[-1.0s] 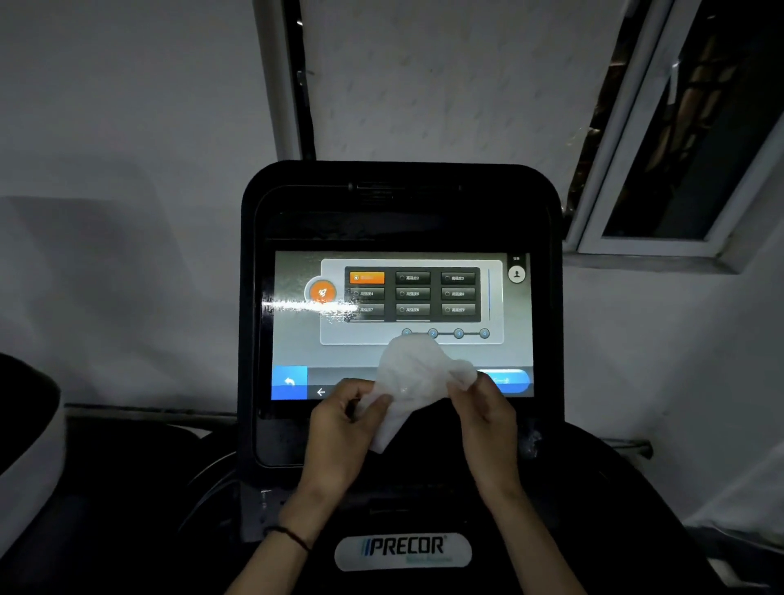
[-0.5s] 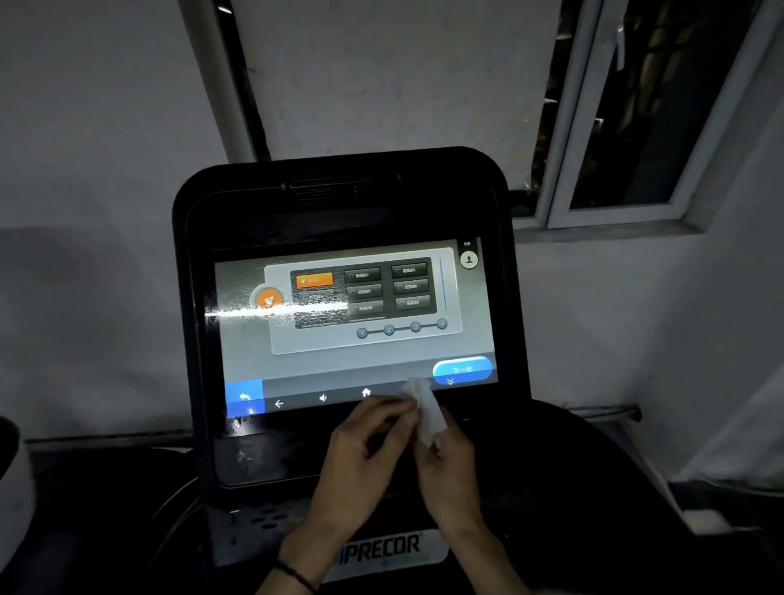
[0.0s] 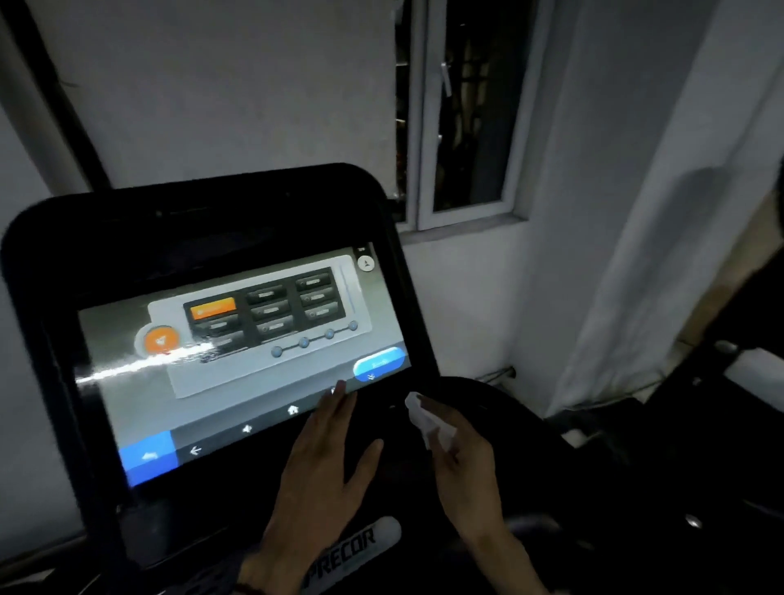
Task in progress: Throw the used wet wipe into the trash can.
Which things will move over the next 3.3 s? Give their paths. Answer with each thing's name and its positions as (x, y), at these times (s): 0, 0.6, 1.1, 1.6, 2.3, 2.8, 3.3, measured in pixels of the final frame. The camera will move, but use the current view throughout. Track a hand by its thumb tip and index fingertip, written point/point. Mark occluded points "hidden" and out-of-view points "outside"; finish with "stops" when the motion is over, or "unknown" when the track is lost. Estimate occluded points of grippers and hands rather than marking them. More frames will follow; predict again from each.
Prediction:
white wet wipe: (429, 421) outside hidden hidden hidden hidden outside
left hand: (372, 445)/(349, 385) outside unknown
right hand: (428, 423)/(418, 399) outside unknown

